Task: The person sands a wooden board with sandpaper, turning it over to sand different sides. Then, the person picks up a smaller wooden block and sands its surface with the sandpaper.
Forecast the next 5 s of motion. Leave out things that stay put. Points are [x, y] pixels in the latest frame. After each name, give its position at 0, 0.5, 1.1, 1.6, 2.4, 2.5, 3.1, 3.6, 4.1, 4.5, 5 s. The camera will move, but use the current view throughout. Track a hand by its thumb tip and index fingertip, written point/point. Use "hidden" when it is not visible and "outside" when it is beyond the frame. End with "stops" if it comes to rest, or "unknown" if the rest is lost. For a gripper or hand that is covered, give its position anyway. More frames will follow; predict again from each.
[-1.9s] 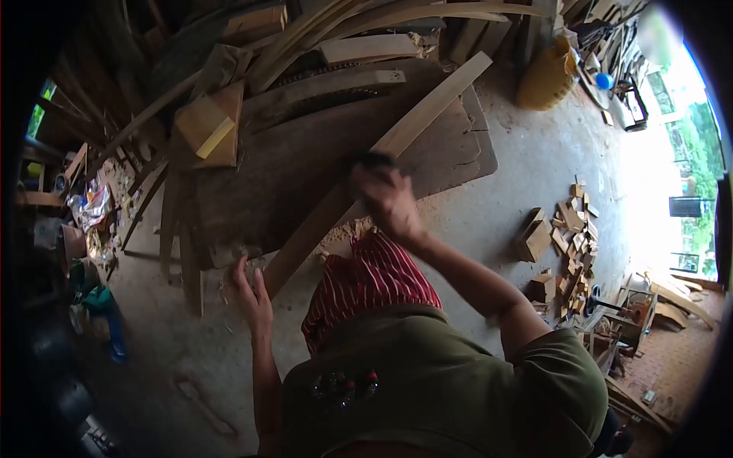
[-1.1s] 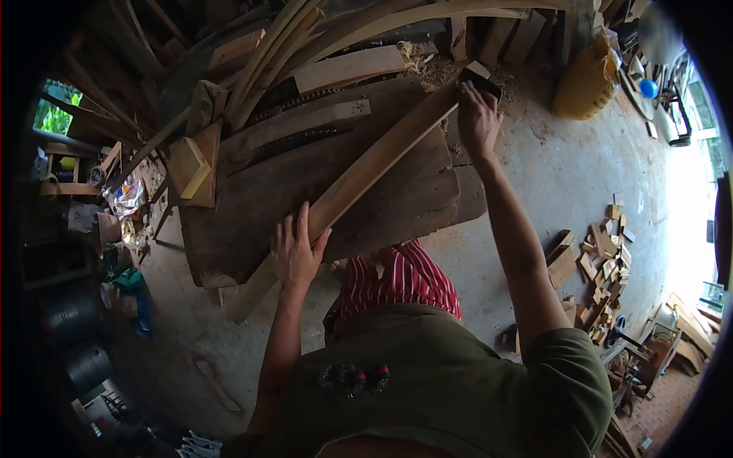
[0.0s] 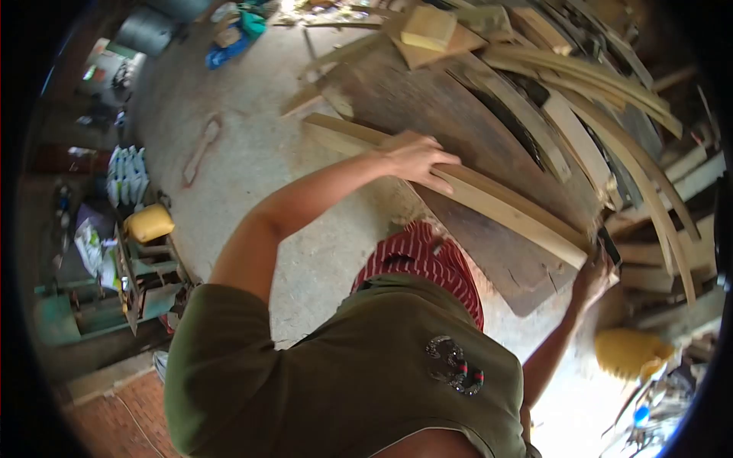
long light wooden board: [472, 190] [492, 190] [518, 202] [517, 201] [484, 183] [477, 179] [429, 157] [433, 158] [441, 162] [436, 172] [445, 176]
dark sandpaper sheet: [607, 247] [612, 240] [620, 276] [623, 270] [599, 235] [616, 256] [593, 233] [465, 146] [526, 191] [572, 256] [416, 139]
left hand: [447, 195]/[456, 162] [453, 174]/[454, 149] [453, 162]/[446, 148] [451, 162]/[445, 147] [451, 161]/[441, 148] [450, 162]/[440, 148] [330, 100]/[327, 91] [314, 106]/[329, 104] [314, 107]/[329, 112] [318, 128]/[327, 106] [323, 130]/[324, 98]
right hand: [594, 246]/[602, 238] [592, 236]/[606, 229] [596, 269]/[611, 255] [601, 260]/[615, 251] [584, 256]/[592, 235] [605, 258]/[615, 247] [572, 229]/[587, 223] [451, 174]/[454, 139] [504, 207]/[518, 177] [555, 251]/[571, 238] [409, 166]/[411, 131]

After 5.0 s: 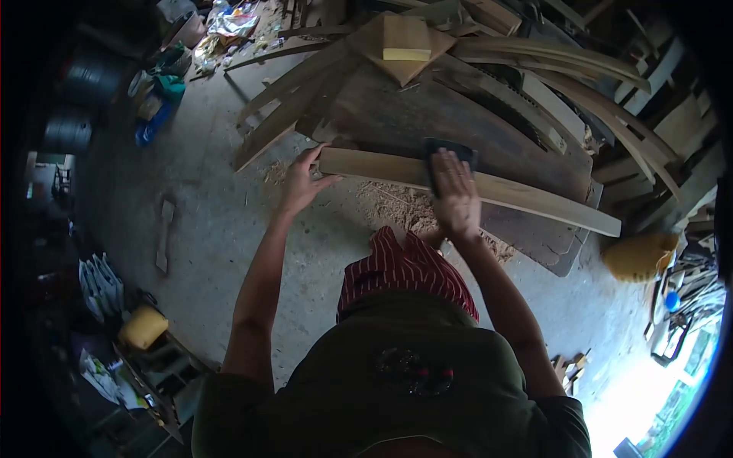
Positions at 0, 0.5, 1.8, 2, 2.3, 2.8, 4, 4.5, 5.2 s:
long light wooden board: [481, 187] [483, 188] [503, 195] [505, 196] [499, 195] [508, 199] [488, 193] [472, 186] [474, 186]
dark sandpaper sheet: [450, 161] [399, 156] [585, 211] [620, 224] [599, 212] [623, 231] [625, 219] [596, 204] [602, 200]
left hand: [339, 178]/[326, 142] [299, 163]/[318, 166] [313, 149]/[321, 149] [314, 149]/[320, 150] [306, 151]/[313, 153] [306, 158]/[313, 157] [296, 172]/[302, 162] [301, 160]/[314, 157] [299, 161]/[320, 154]
right hand: [449, 189]/[445, 155] [396, 193]/[387, 163] [579, 225]/[590, 205] [604, 229]/[615, 213] [594, 227]/[603, 208] [632, 235]/[623, 222] [616, 226]/[620, 222] [585, 216]/[592, 201] [590, 210]/[595, 193]

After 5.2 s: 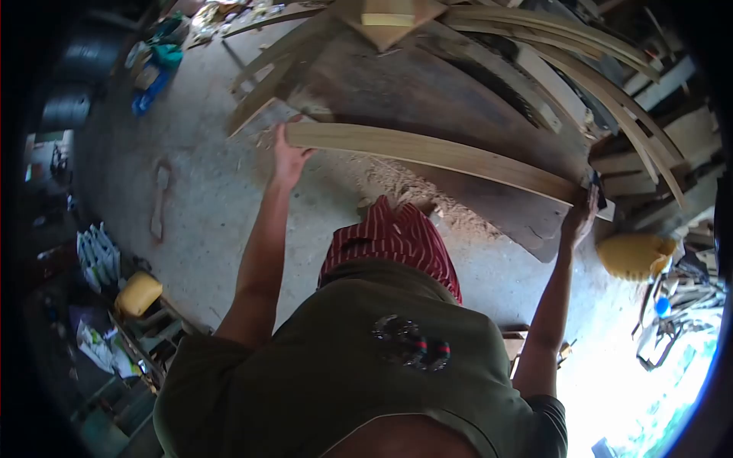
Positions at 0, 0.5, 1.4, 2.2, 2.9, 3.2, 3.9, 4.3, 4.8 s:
long light wooden board: [452, 156] [438, 151] [460, 158] [486, 165] [490, 169] [496, 170] [454, 160] [444, 157] [437, 157]
dark sandpaper sheet: [597, 189] [531, 164] [353, 126] [622, 230] [613, 197] [619, 219] [530, 171] [527, 161] [555, 180]
left hand: [273, 124]/[295, 117] [283, 116]/[311, 120] [281, 116]/[303, 119] [272, 117]/[288, 119] [247, 136]/[267, 126] [261, 131]/[283, 121] [277, 123]/[295, 124] [281, 121]/[299, 122] [284, 125]/[298, 123]
right hand: [583, 197]/[590, 180] [519, 183]/[521, 155] [353, 158]/[343, 125] [618, 229]/[624, 220] [618, 212]/[613, 196] [620, 214]/[621, 214] [524, 202]/[525, 169] [513, 185]/[519, 158] [537, 190]/[542, 166]

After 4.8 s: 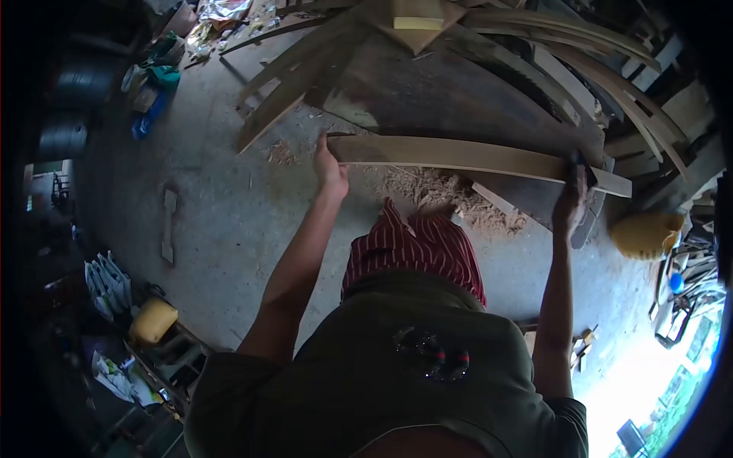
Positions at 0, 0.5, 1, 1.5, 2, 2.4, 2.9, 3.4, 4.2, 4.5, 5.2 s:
long light wooden board: [475, 157] [470, 156] [492, 156] [507, 157] [500, 153] [543, 162] [526, 159] [519, 162] [503, 159] stops
dark sandpaper sheet: [582, 169] [491, 144] [372, 151] [572, 164] [606, 173] [638, 192] [633, 181] [635, 188] [632, 187] [616, 177] [617, 177]
left hand: [317, 134]/[330, 131] [323, 133]/[338, 132] [317, 131]/[336, 129] [325, 133]/[325, 134] [319, 130]/[316, 135] [315, 128]/[319, 135] [321, 124]/[327, 120] [317, 135]/[334, 126] [328, 125]/[329, 128] [325, 124]/[325, 127] [327, 123]/[322, 129]
right hand: [567, 180]/[569, 158] [490, 175]/[488, 140] [375, 180]/[359, 150] [559, 178]/[568, 159] [595, 184]/[606, 166] [635, 190]/[631, 188] [637, 183]/[629, 172] [622, 187]/[630, 182] [620, 198]/[629, 183] [609, 198]/[616, 179] [605, 191]/[615, 175]

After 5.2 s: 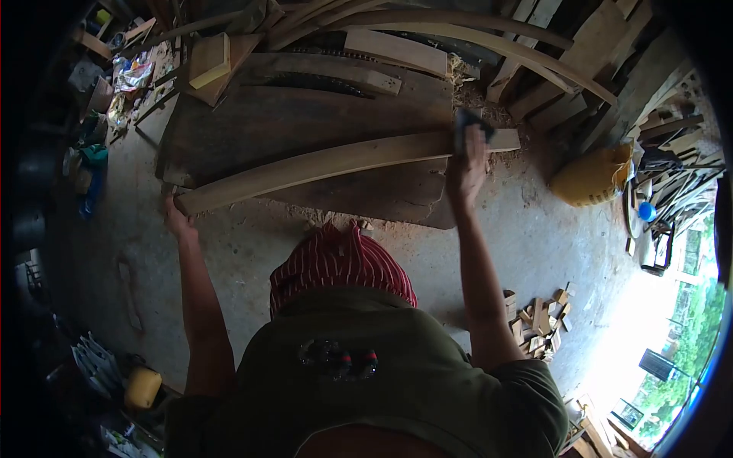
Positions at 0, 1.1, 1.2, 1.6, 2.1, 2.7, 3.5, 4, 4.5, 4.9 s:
long light wooden board: [349, 158] [345, 162] [339, 165] [333, 165] [332, 165] [325, 166] [329, 166] [327, 166] [328, 166] [335, 165]
dark sandpaper sheet: [473, 128] [521, 130] [494, 124] [473, 132] [424, 129] [327, 145] [412, 132] [393, 143] [392, 141] [473, 131]
right hand: [462, 151]/[470, 128] [506, 129]/[509, 133] [490, 133]/[491, 130] [465, 143]/[467, 132] [419, 152]/[417, 136] [339, 159]/[342, 152] [397, 159]/[393, 140] [390, 178]/[384, 148] [396, 178]/[390, 149] [462, 158]/[463, 133]

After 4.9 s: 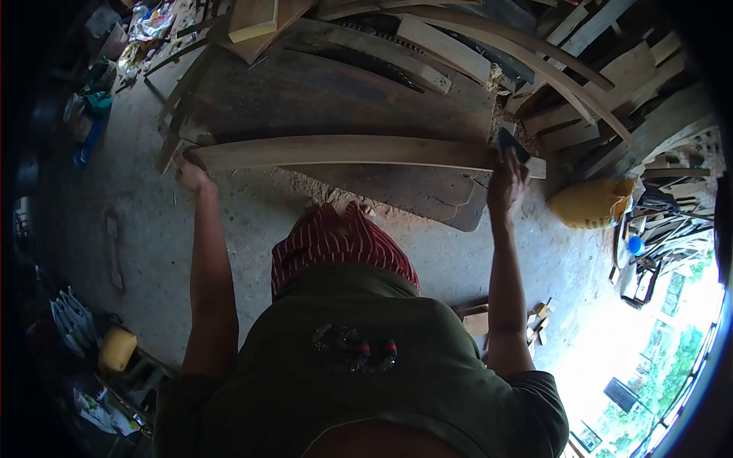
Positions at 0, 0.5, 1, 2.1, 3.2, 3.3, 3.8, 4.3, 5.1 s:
long light wooden board: [366, 149] [368, 148] [365, 150] [326, 150] [286, 149] [283, 149] [319, 150] [344, 149] [355, 148]
dark sandpaper sheet: [511, 145] [536, 145] [527, 141] [337, 122] [195, 156] [185, 158] [197, 160] [246, 148] [468, 151]
left hand: [172, 154]/[191, 151] [177, 151]/[187, 145] [172, 150]/[190, 145] [171, 157]/[199, 147] [160, 177]/[190, 145] [159, 181]/[187, 146] [169, 167]/[195, 144] [185, 148]/[194, 145] [177, 157]/[191, 149]
right hand: [495, 168]/[502, 146] [531, 147]/[531, 147] [518, 148]/[525, 143] [323, 126]/[349, 124] [217, 176]/[193, 162] [209, 176]/[184, 164] [221, 178]/[196, 164] [273, 174]/[246, 149] [459, 177]/[456, 152]

